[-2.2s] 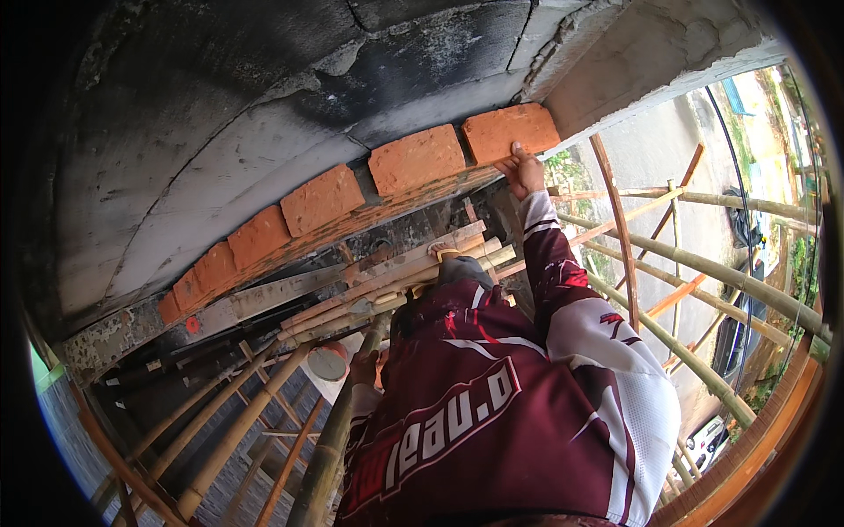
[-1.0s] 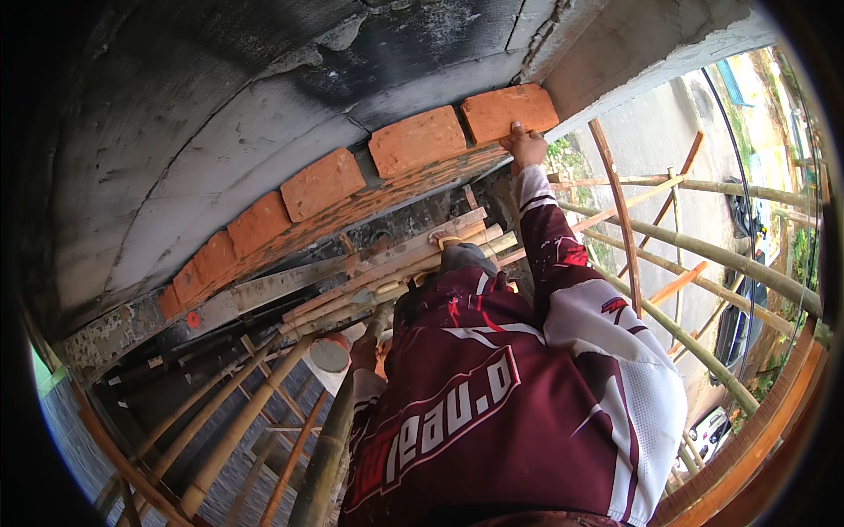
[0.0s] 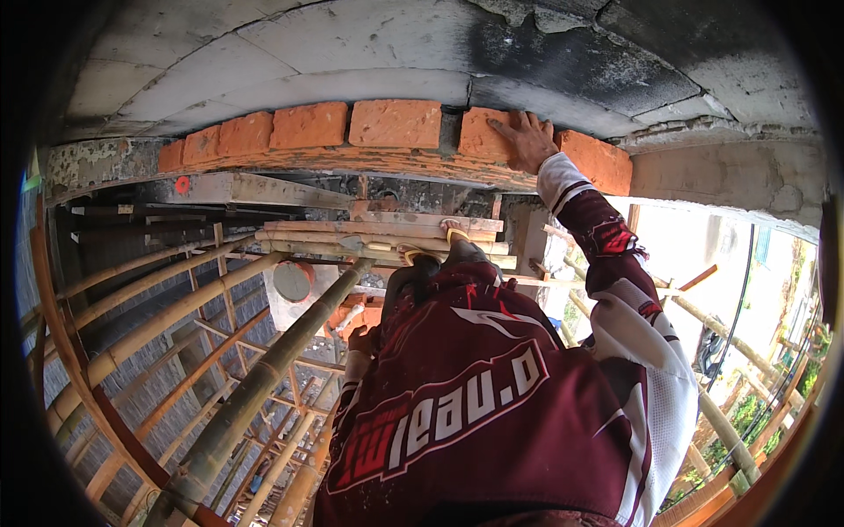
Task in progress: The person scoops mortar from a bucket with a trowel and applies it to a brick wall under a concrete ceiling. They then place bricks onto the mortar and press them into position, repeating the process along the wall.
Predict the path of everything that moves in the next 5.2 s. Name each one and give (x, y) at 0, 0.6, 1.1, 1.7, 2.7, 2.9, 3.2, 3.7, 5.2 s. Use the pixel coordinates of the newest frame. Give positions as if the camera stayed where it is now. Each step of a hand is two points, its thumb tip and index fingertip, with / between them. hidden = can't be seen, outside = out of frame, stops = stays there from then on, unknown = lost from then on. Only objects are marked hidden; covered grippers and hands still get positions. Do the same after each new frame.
left hand: (373, 327)/(370, 323) (374, 303)/(369, 300) (379, 323)/(366, 320) (389, 365)/(377, 367) (379, 381)/(376, 383) (379, 380)/(373, 380) (376, 376)/(372, 376) (381, 366)/(378, 366) unknown
right hand: (514, 165)/(491, 121) (512, 165)/(488, 125) (435, 151)/(427, 106) (434, 155)/(422, 110) (332, 148)/(319, 115) (334, 150)/(319, 116) (329, 150)/(317, 116) (434, 278)/(435, 270) (477, 246)/(480, 235)

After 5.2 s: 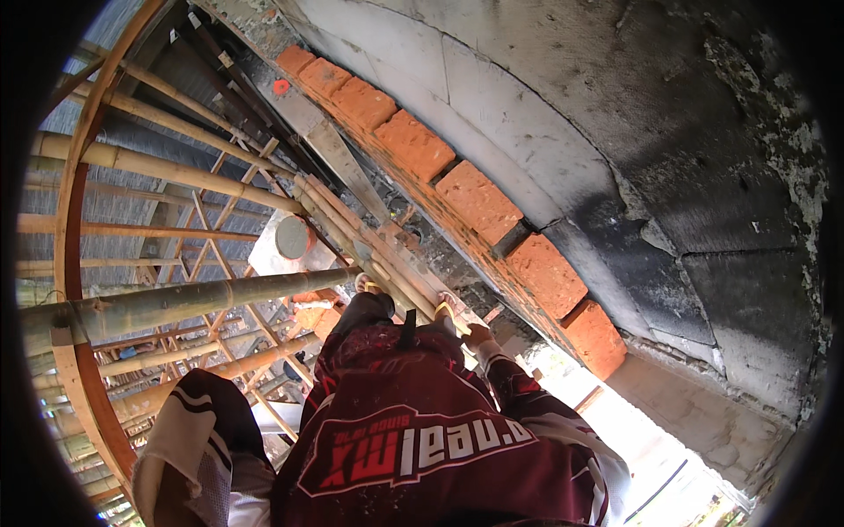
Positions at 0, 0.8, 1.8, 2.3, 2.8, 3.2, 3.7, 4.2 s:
trowel with wooden handle: hidden hidden hidden (373, 259) (373, 259) (373, 259) (375, 257) (418, 248)
right hand: (460, 334)/(468, 327) (460, 279)/(458, 278) unknown

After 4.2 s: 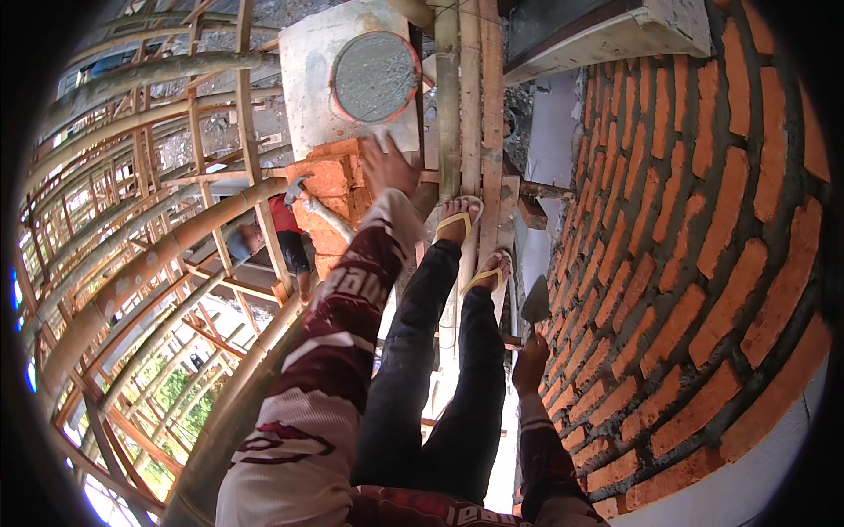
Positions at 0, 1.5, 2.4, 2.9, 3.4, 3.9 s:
orange bucket of mortar: (374, 78) (462, 154) stops
trowel with wooden handle: (535, 307) (539, 243) (500, 182) (489, 172) (467, 173) (520, 191)
left hand: (421, 164)/(385, 136) (471, 165)/(448, 169) (427, 118)/(415, 140) (430, 129)/(408, 143) (473, 332)/(461, 312) (447, 338)/(433, 318)
right hand: (521, 351)/(533, 334) (522, 294)/(540, 280) (492, 205)/(500, 203) (502, 215)/(505, 195) (489, 200)/(496, 201) (530, 225)/(540, 218)

